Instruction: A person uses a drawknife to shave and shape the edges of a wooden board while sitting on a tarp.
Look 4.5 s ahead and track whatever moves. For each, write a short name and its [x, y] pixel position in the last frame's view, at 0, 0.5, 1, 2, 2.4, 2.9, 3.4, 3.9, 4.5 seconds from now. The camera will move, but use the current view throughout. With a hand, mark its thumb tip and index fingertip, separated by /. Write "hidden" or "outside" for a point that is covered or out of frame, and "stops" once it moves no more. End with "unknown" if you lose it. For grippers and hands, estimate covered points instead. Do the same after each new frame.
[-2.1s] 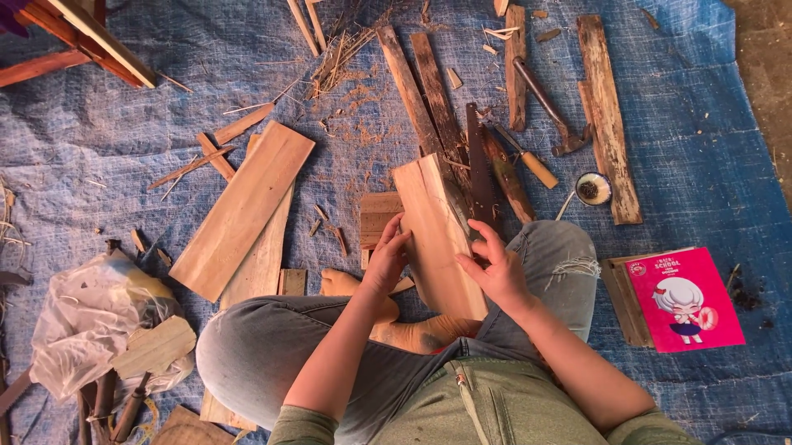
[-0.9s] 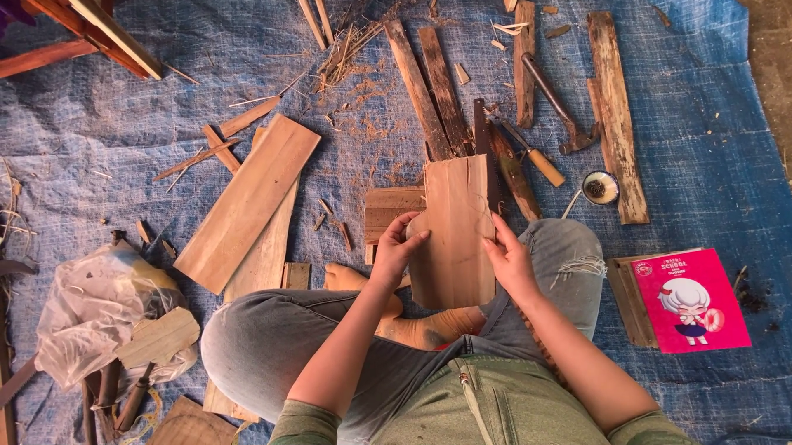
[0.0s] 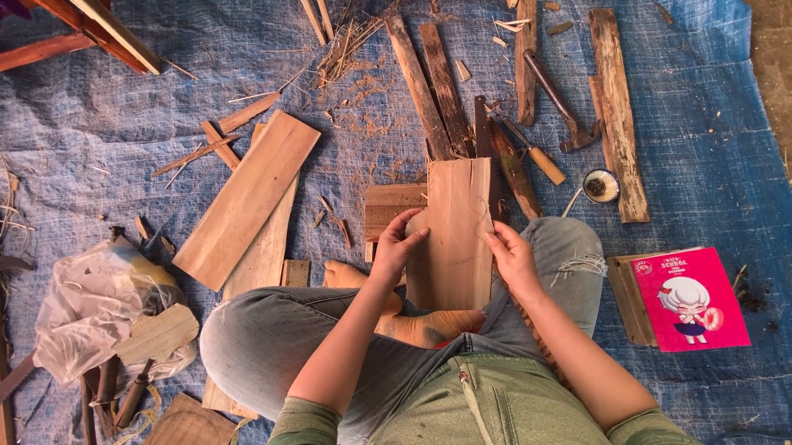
shaped wooden board with a narrow neck: [453, 235] [462, 247] [466, 256] [469, 258] [470, 263] [468, 263] [469, 265] [467, 264] [460, 261]
left hand: [430, 234]/[420, 210] [438, 243]/[433, 216] [441, 252]/[436, 220] [443, 256]/[439, 223] [448, 261]/[447, 229] [445, 261]/[444, 229] [444, 260]/[442, 232] [443, 259]/[441, 230] [441, 248]/[428, 227]
right hand: [488, 236]/[488, 221] [502, 225]/[499, 218] [505, 240]/[497, 222] [509, 235]/[504, 234] [498, 232]/[502, 217] [493, 235]/[499, 218] [507, 263]/[497, 245] [504, 240]/[500, 249] [489, 227]/[493, 239]

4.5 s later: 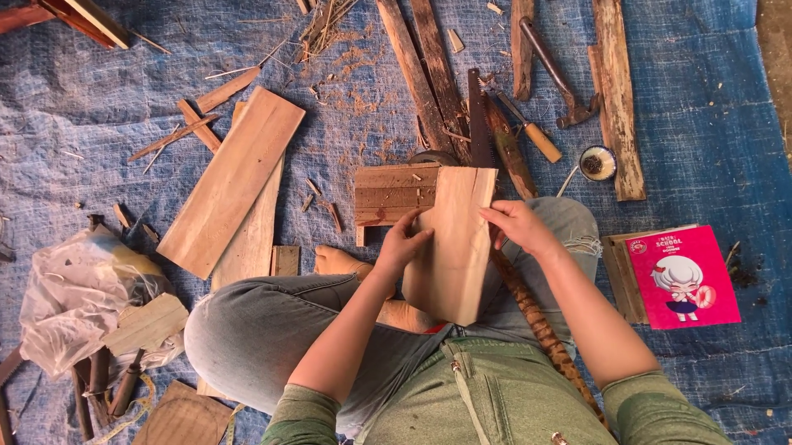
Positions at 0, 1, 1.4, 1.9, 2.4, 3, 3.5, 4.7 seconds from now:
shaped wooden board with a narrow neck: [453, 246] [388, 188] [389, 189] [384, 185] [344, 186] [339, 187] [340, 190] [349, 190]
hooked knife with a long striped wooden handle: [500, 261] [484, 239] [473, 233] [469, 230] [451, 238] [440, 230] stops
left hand: [433, 233]/[420, 211] [362, 200]/[368, 193] [359, 184]/[368, 177] [343, 186]/[340, 177] [327, 180]/[316, 168] [320, 180]/[306, 176] [319, 183]/[308, 178] [333, 184]/[319, 177]
right hand: [482, 210]/[486, 223] [468, 236]/[469, 227] [462, 233]/[465, 205] [460, 231]/[463, 207] [436, 239]/[438, 225] [426, 232]/[422, 227] [422, 235]/[420, 230] [424, 237]/[427, 225]

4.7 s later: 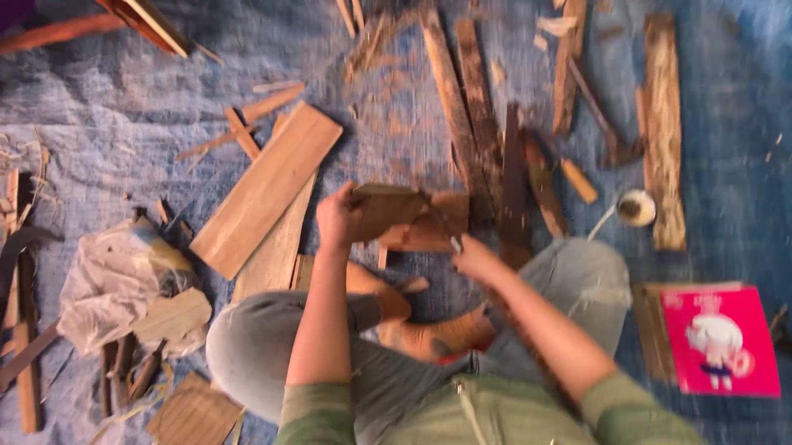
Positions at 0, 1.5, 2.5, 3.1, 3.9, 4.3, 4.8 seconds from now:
shaped wooden board with a narrow neck: [384, 210] [389, 203] [389, 200] [391, 198] [396, 196] [393, 194] [393, 190]
hooked knife with a long striped wooden handle: [470, 262] [479, 245] [476, 250] [477, 253] [480, 254] stops
left hand: [368, 203]/[356, 195] [375, 199]/[362, 192] [375, 200]/[362, 185] [378, 195]/[367, 189] [383, 192]/[372, 185] [375, 193]/[364, 182] [375, 186]/[365, 179]
right hand: [453, 263]/[457, 251] [461, 239]/[471, 236] [457, 249]/[460, 248] [464, 249]/[471, 242] [469, 251]/[476, 245] [468, 250]/[471, 245] [469, 255]/[468, 250]

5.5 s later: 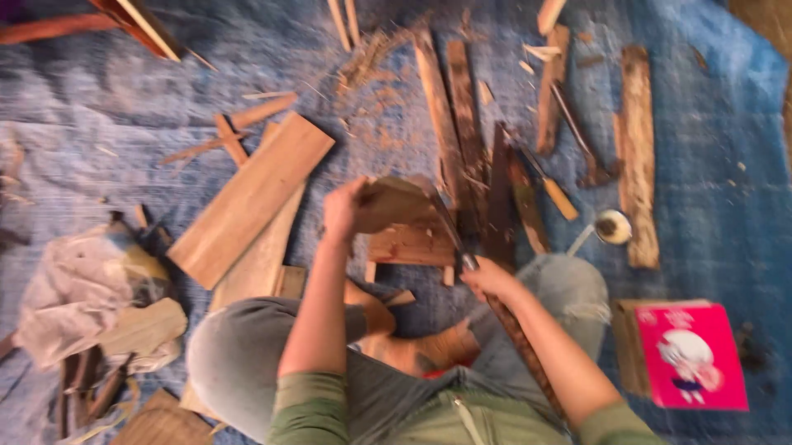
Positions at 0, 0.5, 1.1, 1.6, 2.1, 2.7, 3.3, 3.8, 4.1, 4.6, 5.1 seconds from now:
shaped wooden board with a narrow neck: [394, 204] [393, 203] [391, 205] [392, 206] [390, 206] [392, 207] [396, 206] [384, 206] [430, 202] [489, 237] [476, 230]
hooked knife with a long striped wooden handle: [479, 277] [494, 261] [495, 258] [479, 276] [477, 284] [482, 269] [490, 268] [496, 276] [513, 272] [527, 295] [527, 295]
left hand: [375, 202]/[368, 184] [378, 198]/[366, 191] [376, 200]/[362, 194] [380, 201]/[367, 195] [376, 200]/[363, 195] [379, 202]/[364, 195] [382, 202]/[369, 192] [364, 200]/[352, 190] [432, 229]/[430, 225] [479, 339]/[510, 291] [434, 219]/[434, 223]
right hand: [462, 278]/[467, 278] [473, 254]/[487, 246] [471, 254]/[480, 248] [460, 276]/[463, 272] [464, 283]/[471, 276] [461, 263]/[471, 257] [474, 264]/[478, 259] [479, 270]/[481, 270] [502, 244]/[512, 232] [513, 232]/[516, 223] [528, 203]/[503, 199]

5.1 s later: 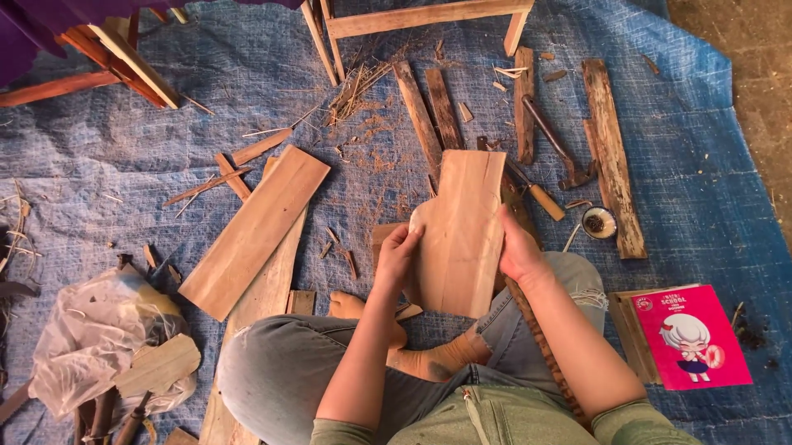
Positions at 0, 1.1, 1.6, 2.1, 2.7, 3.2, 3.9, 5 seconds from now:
shaped wooden board with a narrow neck: [460, 232] [458, 220] [461, 222] [462, 223] [449, 214] [448, 212] [452, 215] [463, 234]
left hand: [421, 227]/[421, 231] [386, 225]/[413, 216] [385, 224]/[416, 212] [385, 228]/[418, 215] [375, 226]/[407, 211] [372, 225]/[403, 210] [378, 223]/[410, 208] [402, 221]/[423, 215]
right hand: [504, 200]/[482, 200] [502, 203]/[491, 194] [513, 194]/[486, 191] [512, 200]/[489, 194] [500, 209]/[484, 219] [507, 212]/[485, 213] [495, 225]/[496, 211] [502, 216]/[499, 211]

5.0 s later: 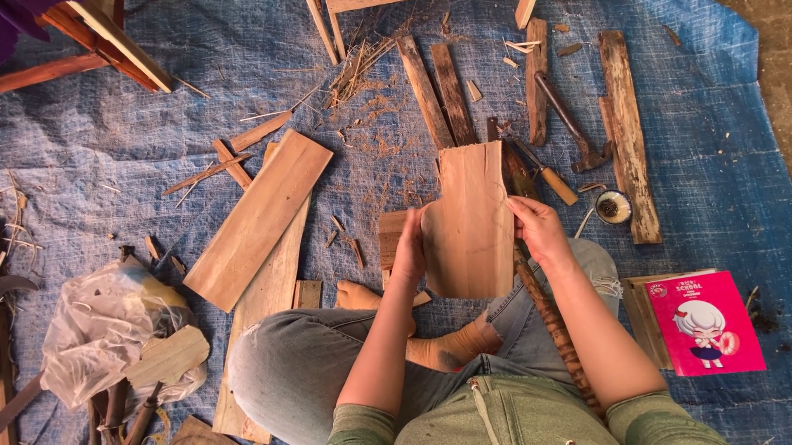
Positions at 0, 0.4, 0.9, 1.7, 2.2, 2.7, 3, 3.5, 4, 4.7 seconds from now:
shaped wooden board with a narrow neck: [470, 222] [474, 239] [476, 242] [475, 244] [474, 243] [470, 242] [466, 241] [439, 214] [407, 229] [407, 244]
hooked knife with a long striped wooden handle: [525, 272] [525, 272] [525, 272] [525, 272] [525, 272] [525, 272] [525, 272] [525, 272] [513, 260] [513, 260]
left hand: [407, 211]/[429, 203] [433, 220]/[439, 213] [436, 220]/[443, 216] [437, 221]/[446, 218] [433, 221]/[440, 219] [429, 219]/[437, 219] [429, 217]/[432, 217] [438, 257]/[435, 216] [398, 255]/[412, 230] [410, 271]/[420, 246]
right hand: [512, 203]/[508, 198] [514, 205]/[511, 198] [508, 215]/[512, 204] [505, 219]/[512, 209] [511, 227]/[507, 205] [509, 221]/[503, 208] [501, 216]/[496, 214] [475, 208]/[475, 209] [489, 246]/[508, 223] [496, 246]/[492, 248]

